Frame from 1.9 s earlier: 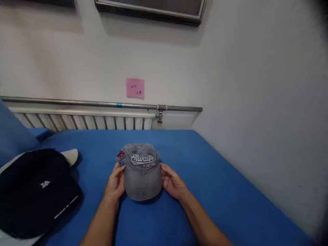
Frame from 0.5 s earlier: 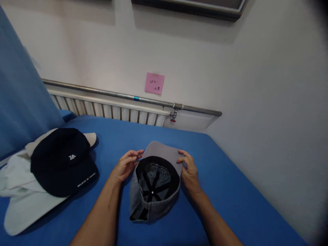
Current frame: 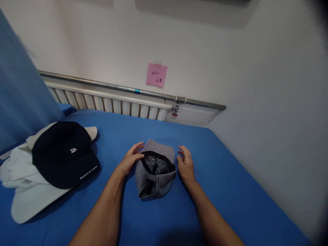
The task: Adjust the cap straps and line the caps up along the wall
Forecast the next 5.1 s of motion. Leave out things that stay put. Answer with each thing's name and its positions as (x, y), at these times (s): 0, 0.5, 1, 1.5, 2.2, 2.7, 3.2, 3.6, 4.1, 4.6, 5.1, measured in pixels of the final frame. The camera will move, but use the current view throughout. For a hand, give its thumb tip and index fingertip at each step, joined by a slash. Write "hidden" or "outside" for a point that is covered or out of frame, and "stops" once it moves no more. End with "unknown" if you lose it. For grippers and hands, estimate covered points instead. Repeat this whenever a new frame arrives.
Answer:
gray baseball cap: (156, 170) (159, 170) (161, 169) (166, 178) (164, 169) (162, 170) stops
left hand: (144, 154)/(144, 143) (143, 180)/(149, 176) (147, 173)/(149, 177) (167, 169)/(168, 170) (158, 166)/(158, 166) (157, 162)/(159, 161) (157, 163)/(155, 163) (155, 164)/(155, 164) (158, 170)/(156, 169) (157, 169)/(157, 168) (156, 168)/(155, 166)
right hand: (179, 155)/(178, 147) (156, 185)/(148, 182) (178, 175)/(172, 162) (174, 175)/(169, 173) (170, 195)/(160, 193) (163, 162)/(159, 161) (167, 159)/(160, 165) (167, 165)/(159, 160) (162, 168)/(159, 169) (163, 166)/(164, 170) (162, 168)/(164, 169)

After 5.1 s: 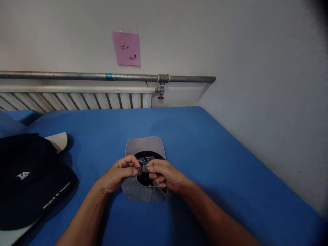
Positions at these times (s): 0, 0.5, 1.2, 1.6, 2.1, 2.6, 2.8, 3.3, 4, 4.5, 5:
left hand: (140, 171)/(138, 168) (140, 173)/(140, 171) (141, 174)/(139, 172) (140, 175)/(139, 172) (142, 175)/(139, 172) (142, 176)/(137, 172) (143, 178)/(137, 173) (141, 177)/(142, 172) (136, 178)/(141, 174) (138, 177)/(140, 176) (138, 180)/(140, 178)
right hand: (147, 169)/(150, 169) (146, 175)/(148, 176) (146, 177)/(145, 171) (148, 176)/(146, 168) (147, 179)/(144, 171) (142, 178)/(140, 174) (143, 177)/(143, 177) (147, 168)/(148, 169) (149, 168)/(148, 168) (150, 169)/(149, 169) (149, 169)/(150, 170)

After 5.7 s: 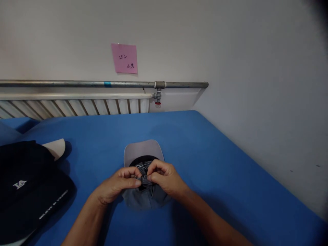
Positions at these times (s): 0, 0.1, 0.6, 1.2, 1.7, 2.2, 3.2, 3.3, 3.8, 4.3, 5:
left hand: (141, 182)/(140, 181) (141, 183)/(140, 181) (144, 186)/(140, 185) (144, 186)/(141, 185) (142, 185)/(139, 183) (141, 179)/(137, 180) (138, 179)/(136, 179) (137, 178)/(135, 178) (134, 178)/(131, 178) (139, 179)/(142, 172) (140, 179)/(142, 173)
right hand: (150, 177)/(150, 176) (150, 178)/(150, 177) (150, 180)/(148, 180) (149, 182)/(147, 182) (144, 178)/(144, 177) (141, 186)/(137, 179) (142, 184)/(137, 179) (142, 184)/(137, 178) (142, 183)/(140, 178) (151, 178)/(141, 173) (147, 179)/(146, 174)

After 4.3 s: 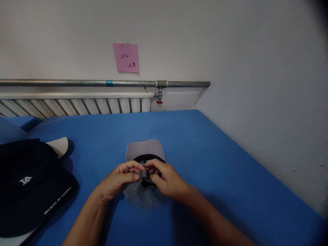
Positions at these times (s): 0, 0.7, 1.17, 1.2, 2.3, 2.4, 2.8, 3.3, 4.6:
left hand: (141, 177)/(144, 170) (142, 177)/(144, 171) (141, 177)/(144, 172) (141, 177)/(144, 172) (136, 169)/(136, 170) (136, 170)/(135, 172) (141, 172)/(136, 176) (141, 172)/(135, 176) (142, 169)/(135, 173)
right hand: (153, 176)/(143, 170) (149, 177)/(148, 172) (152, 176)/(149, 173) (153, 176)/(150, 173) (145, 180)/(141, 174) (146, 178)/(142, 171) (144, 183)/(140, 175) (144, 179)/(141, 174) (144, 178)/(141, 173)

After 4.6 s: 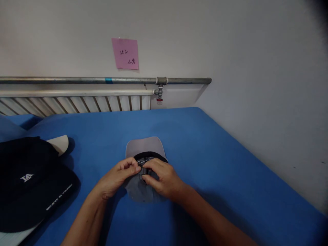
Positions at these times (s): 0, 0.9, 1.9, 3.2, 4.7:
left hand: (142, 166)/(135, 170) (142, 177)/(142, 176) (133, 159)/(126, 170) unknown
right hand: (145, 175)/(141, 170) (152, 177)/(146, 167) (160, 156)/(165, 163) (159, 157)/(161, 159) (157, 154)/(156, 155)

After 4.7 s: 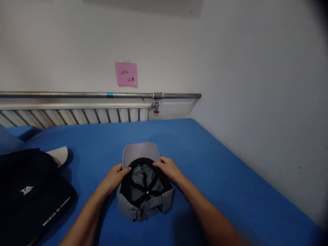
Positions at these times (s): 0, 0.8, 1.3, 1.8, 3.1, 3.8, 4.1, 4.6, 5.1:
left hand: (134, 167)/(131, 171) (133, 165)/(131, 169) (131, 168)/(129, 167) (131, 165)/(130, 167) (117, 162)/(116, 158) (118, 164)/(117, 160) (123, 158)/(122, 160) (123, 160)/(122, 164) (123, 161)/(121, 165)
right hand: (154, 164)/(154, 164) (148, 162)/(149, 160) (150, 166)/(148, 163) (149, 163)/(148, 162) (149, 163)/(149, 163) (149, 163)/(149, 164) (148, 164)/(148, 164) (150, 161)/(150, 167) (150, 161)/(149, 166)

